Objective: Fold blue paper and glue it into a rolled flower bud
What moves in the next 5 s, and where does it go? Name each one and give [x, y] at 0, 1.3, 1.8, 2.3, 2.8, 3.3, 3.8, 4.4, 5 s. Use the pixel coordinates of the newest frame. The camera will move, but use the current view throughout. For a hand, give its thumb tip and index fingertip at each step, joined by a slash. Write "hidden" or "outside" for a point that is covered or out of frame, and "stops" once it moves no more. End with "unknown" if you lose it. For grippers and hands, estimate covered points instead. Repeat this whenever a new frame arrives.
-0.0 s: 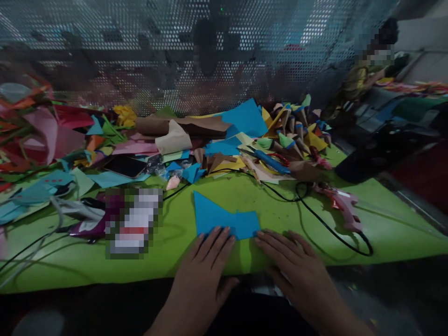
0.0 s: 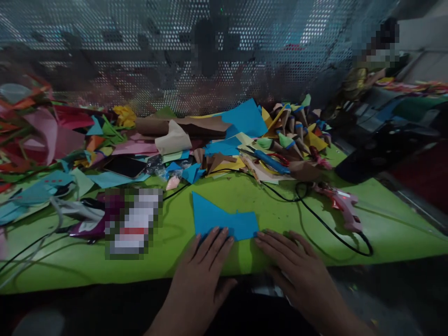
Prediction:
folded blue paper sheet: [218, 219] [226, 247] [222, 229] [221, 226] [217, 223] [220, 223] [218, 213] [216, 208] [217, 209]
blue utility knife: [270, 162] [270, 162] [270, 162] [270, 162] [270, 162] [270, 162] [270, 162] [270, 155] [290, 229]
left hand: [230, 275]/[234, 239] [193, 263]/[215, 250] [203, 255]/[211, 253] [203, 240]/[203, 228] [234, 267]/[244, 244] [222, 267]/[232, 245] [214, 257]/[220, 232] [241, 252]/[243, 218] unknown
right hand: [270, 264]/[253, 243] [279, 260]/[268, 259] [270, 240]/[257, 239] [257, 231]/[252, 216] [256, 231]/[251, 215] [261, 263]/[244, 252] [278, 182]/[271, 178] [273, 162]/[273, 158] [302, 240]/[291, 223]

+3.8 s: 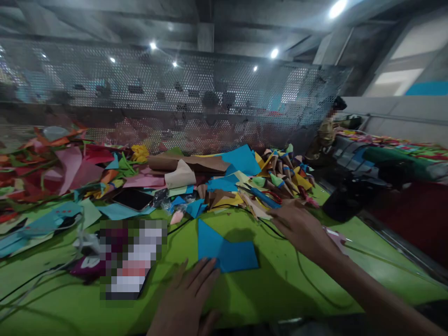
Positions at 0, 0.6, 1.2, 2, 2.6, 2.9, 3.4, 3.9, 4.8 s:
blue utility knife: [265, 199] [265, 193] [289, 269] [287, 273] [286, 278] [283, 281] [272, 293] [289, 276] [264, 286]
left hand: [216, 302]/[222, 271] [243, 296]/[244, 256] unknown
right hand: [273, 219]/[267, 215] [268, 200]/[268, 196] [301, 282]/[290, 262] [301, 282]/[284, 265] [301, 288]/[283, 270] [297, 293]/[280, 271] [290, 308]/[272, 283] [301, 289]/[289, 266] [276, 300]/[263, 276]

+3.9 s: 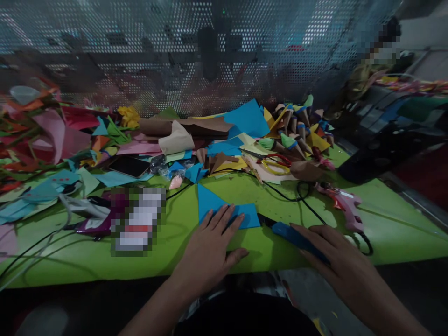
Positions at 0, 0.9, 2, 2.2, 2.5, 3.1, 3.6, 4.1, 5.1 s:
folded blue paper sheet: [220, 206] [222, 209] [224, 214] [223, 213] [220, 214] [221, 211] [220, 202] [214, 189] [223, 185]
blue paper offcut strip: hidden hidden hidden hidden hidden [233, 219] [232, 179] [229, 168] [221, 142]
blue utility knife: [292, 235] [264, 244] [235, 251] [227, 250] [224, 265] [256, 159] stops
yellow-handled scissors: [275, 164] [275, 164] [275, 164] [275, 164] [275, 164] hidden hidden hidden [268, 159]
left hand: [248, 252]/[246, 215] [238, 236]/[242, 213] [217, 226]/[230, 214] [217, 226]/[230, 214] [214, 219]/[227, 206] [223, 219]/[222, 200] [220, 186]/[215, 188] [209, 175]/[206, 183] [224, 162]/[224, 162]
right hand: [304, 247]/[293, 226] [276, 255]/[265, 235] [255, 258]/[241, 240] [246, 258]/[234, 239] [245, 268]/[231, 250] [262, 164]/[261, 158] [235, 171]/[237, 172] unknown

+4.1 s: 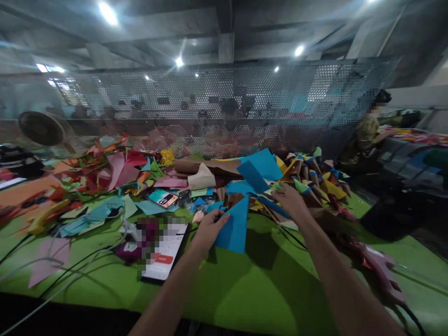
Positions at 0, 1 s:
folded blue paper sheet: [234, 227] [243, 225]
blue paper offcut strip: [248, 208] [243, 186]
left hand: [231, 213]/[226, 220] [246, 204]/[244, 203]

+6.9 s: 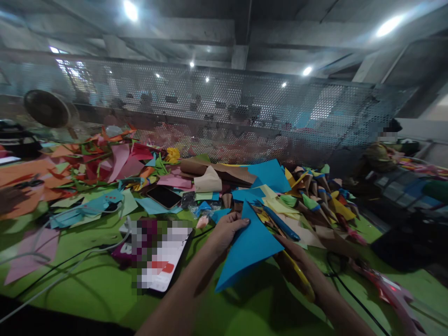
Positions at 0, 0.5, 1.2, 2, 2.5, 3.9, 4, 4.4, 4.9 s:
folded blue paper sheet: [249, 245] [251, 247] [252, 249] [248, 237] [262, 234] [253, 288] [253, 286] [249, 274] [248, 276]
yellow-handled scissors: [288, 257] [288, 255] [287, 254] [281, 203] [291, 217] stops
left hand: [254, 219]/[247, 222] [258, 224]/[252, 224] [260, 226]/[252, 226] [248, 215]/[242, 213] [266, 252]/[246, 214] outside/[258, 316] outside/[255, 309] [222, 280]/[221, 260] [222, 286]/[223, 274]
right hand: [276, 249]/[264, 239] [276, 252]/[267, 234] [271, 247]/[265, 244] [284, 204]/[279, 202] [271, 232]/[282, 243] [300, 319]/[268, 299] [296, 307]/[271, 296] [267, 268]/[278, 278] [267, 271]/[262, 249]

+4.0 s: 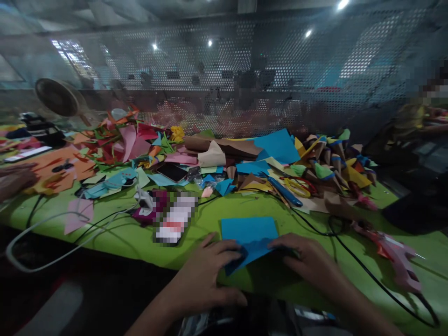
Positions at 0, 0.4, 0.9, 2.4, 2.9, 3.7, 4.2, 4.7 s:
left hand: [247, 299]/[249, 255] [223, 236]/[223, 221] [224, 240]/[225, 232] [229, 236]/[240, 233] [246, 274]/[248, 249] [214, 268]/[227, 250] [254, 239]/[246, 221] [251, 231]/[249, 228]
right hand: [288, 256]/[267, 247] [265, 227]/[275, 235] [265, 230]/[262, 213] [264, 228]/[261, 230] [270, 236]/[262, 224] [281, 275]/[264, 243] [280, 273]/[266, 247] [278, 247]/[278, 221]

